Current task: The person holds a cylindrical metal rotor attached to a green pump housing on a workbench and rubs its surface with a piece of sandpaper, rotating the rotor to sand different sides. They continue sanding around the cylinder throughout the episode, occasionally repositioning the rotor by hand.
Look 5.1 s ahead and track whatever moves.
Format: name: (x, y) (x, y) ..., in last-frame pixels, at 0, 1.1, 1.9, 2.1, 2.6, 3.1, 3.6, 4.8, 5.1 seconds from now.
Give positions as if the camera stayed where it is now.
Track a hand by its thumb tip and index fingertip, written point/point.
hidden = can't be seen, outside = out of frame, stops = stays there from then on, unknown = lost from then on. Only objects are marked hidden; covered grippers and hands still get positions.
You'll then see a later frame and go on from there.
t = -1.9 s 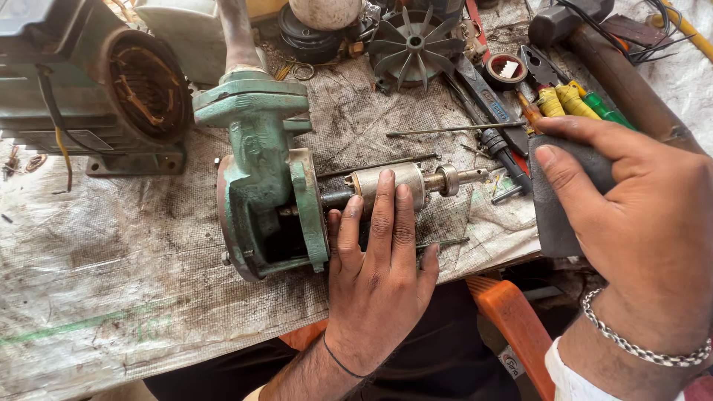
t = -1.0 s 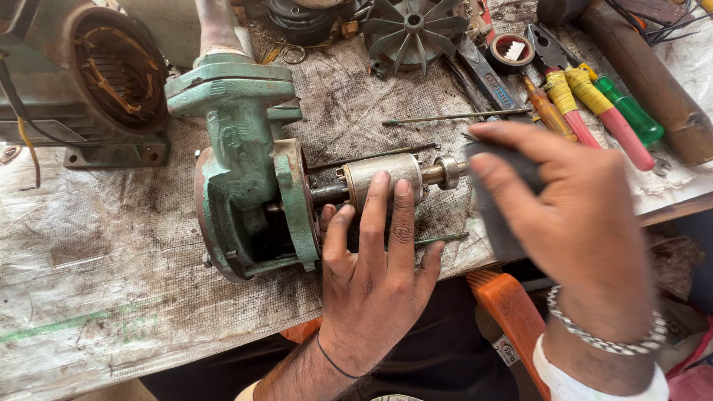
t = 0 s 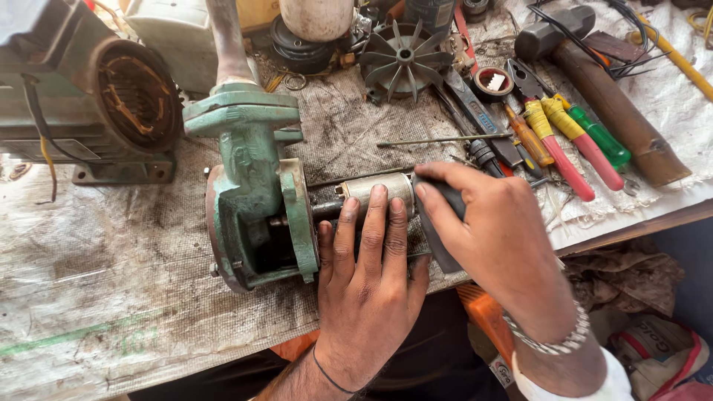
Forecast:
dark folded sandpaper: (444, 221) (448, 225) (453, 221) (447, 217) (447, 220) (445, 215) (457, 212) (452, 227) (455, 228)
right hand: (419, 190)/(420, 167) (415, 189)/(414, 166) (430, 193)/(428, 173) (430, 190)/(428, 169) (418, 179)/(417, 158) (423, 181)/(422, 160) (437, 177)/(437, 158) (429, 197)/(428, 174) (425, 196)/(426, 173)

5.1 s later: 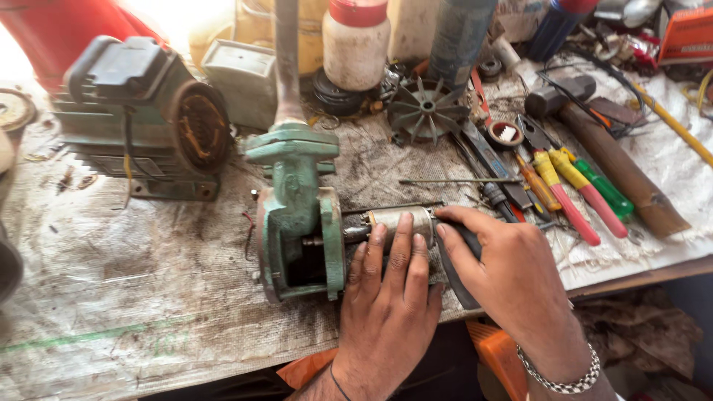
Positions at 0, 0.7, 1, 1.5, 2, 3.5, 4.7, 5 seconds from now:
dark folded sandpaper: (462, 258) (460, 245) (458, 244) (463, 249) (456, 242) (469, 250) (466, 242) (459, 237)
left hand: (433, 288)/(418, 237) (434, 290)/(418, 239) (436, 290)/(418, 237) (432, 291)/(420, 236) (432, 285)/(418, 235) (437, 289)/(422, 234) (433, 278)/(418, 237) (438, 276)/(424, 223)
right hand: (437, 228)/(438, 209) (444, 216)/(444, 199) (442, 214)/(442, 196) (444, 222)/(447, 205) (439, 205)/(442, 187) (450, 226)/(451, 206) (447, 212)/(445, 198) (441, 205)/(441, 189)

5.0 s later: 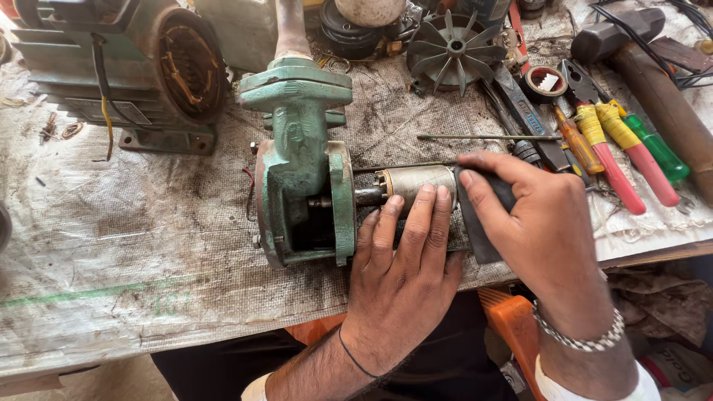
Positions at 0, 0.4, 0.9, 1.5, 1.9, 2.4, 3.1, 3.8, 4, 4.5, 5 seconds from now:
dark folded sandpaper: (485, 212) (488, 221) (484, 212) (491, 229) (490, 219) (495, 229) (492, 225) (506, 207) (506, 208) (534, 190) (543, 185)
left hand: (455, 250)/(446, 194) (457, 252)/(443, 205) (454, 256)/(440, 208) (456, 251)/(450, 197) (455, 250)/(446, 201) (456, 250)/(446, 193) (454, 254)/(446, 205) (459, 254)/(443, 212) (460, 254)/(444, 210) (464, 253)/(448, 214) (466, 252)/(452, 197)
right hand: (467, 174)/(468, 156) (465, 186)/(464, 168) (468, 177)/(471, 158) (477, 203)/(477, 182) (467, 184)/(469, 164) (467, 194)/(467, 173) (464, 185)/(466, 165) (484, 171)/(491, 146) (487, 176)/(494, 151) (515, 143)/(521, 121) (530, 149)/(535, 118)

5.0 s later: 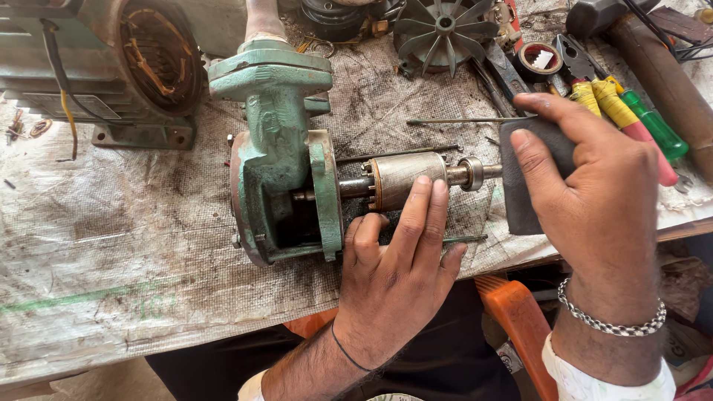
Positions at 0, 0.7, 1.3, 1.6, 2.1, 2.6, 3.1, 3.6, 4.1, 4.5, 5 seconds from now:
cylindrical metal rotor with shaft: (408, 180) (408, 179) (405, 180) (405, 179) (400, 183) (399, 184) (396, 181) stops
dark folded sandpaper: (534, 174) (506, 184) (436, 208) (428, 216) (423, 218) (435, 207) (430, 203) (429, 201) (435, 180) (436, 184) (438, 174)
left hand: (457, 244)/(441, 189) (458, 243)/(438, 181) (413, 250)/(385, 198) (385, 244)/(372, 188) (380, 246)/(361, 203) (386, 260)/(352, 204) (387, 257)/(359, 202) (388, 275)/(337, 208) (396, 278)/(332, 208) (393, 270)/(334, 207) (396, 266)/(339, 206)
right hand: (520, 136)/(525, 104) (489, 148)/(491, 125) (424, 176)/(423, 152) (410, 179)/(407, 151) (413, 183)/(413, 157) (411, 164)/(412, 152) (400, 194)/(408, 171) (396, 203)/(409, 167) (401, 196)/(401, 157) (409, 214)/(413, 170) (406, 192)/(398, 162)

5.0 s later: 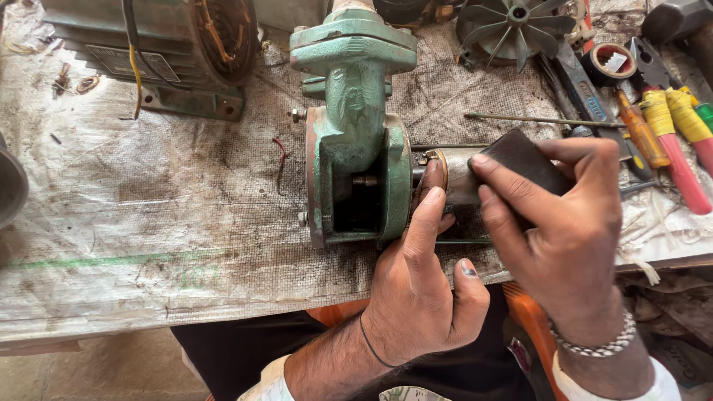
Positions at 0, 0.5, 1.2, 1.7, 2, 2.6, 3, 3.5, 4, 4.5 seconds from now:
dark folded sandpaper: (519, 173) (506, 180) (494, 191) (491, 199) (512, 187) (499, 195) (493, 203) (505, 190) (515, 180) (519, 176)
left hand: (460, 263)/(421, 196) (457, 263)/(419, 194) (456, 263)/(409, 184) (452, 264)/(410, 180) (452, 270)/(410, 182) (450, 263)/(413, 182) (451, 261)/(416, 188) (476, 267)/(437, 215) (482, 261)/(431, 205) (472, 261)/(431, 212)
right hand: (477, 188)/(478, 156) (472, 190)/(467, 164) (458, 206)/(457, 178) (463, 213)/(462, 186) (479, 195)/(483, 167) (466, 202)/(465, 176) (457, 216)/(457, 191) (474, 204)/(471, 174) (480, 190)/(482, 166) (470, 195)/(474, 171)

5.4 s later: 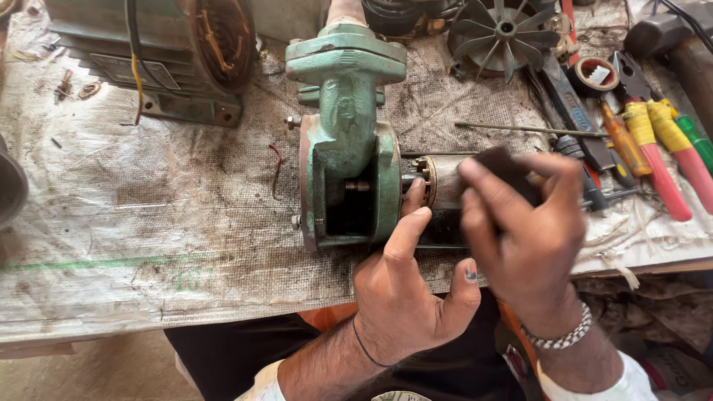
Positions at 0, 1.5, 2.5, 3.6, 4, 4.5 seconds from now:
dark folded sandpaper: (502, 182) (478, 203) (490, 193) (487, 193) (478, 198) (491, 190)
right hand: (472, 197)/(473, 167) (446, 214)/(446, 187) (453, 205)/(456, 176) (456, 205)/(450, 176) (447, 216)/(444, 190) (462, 201)/(461, 173)

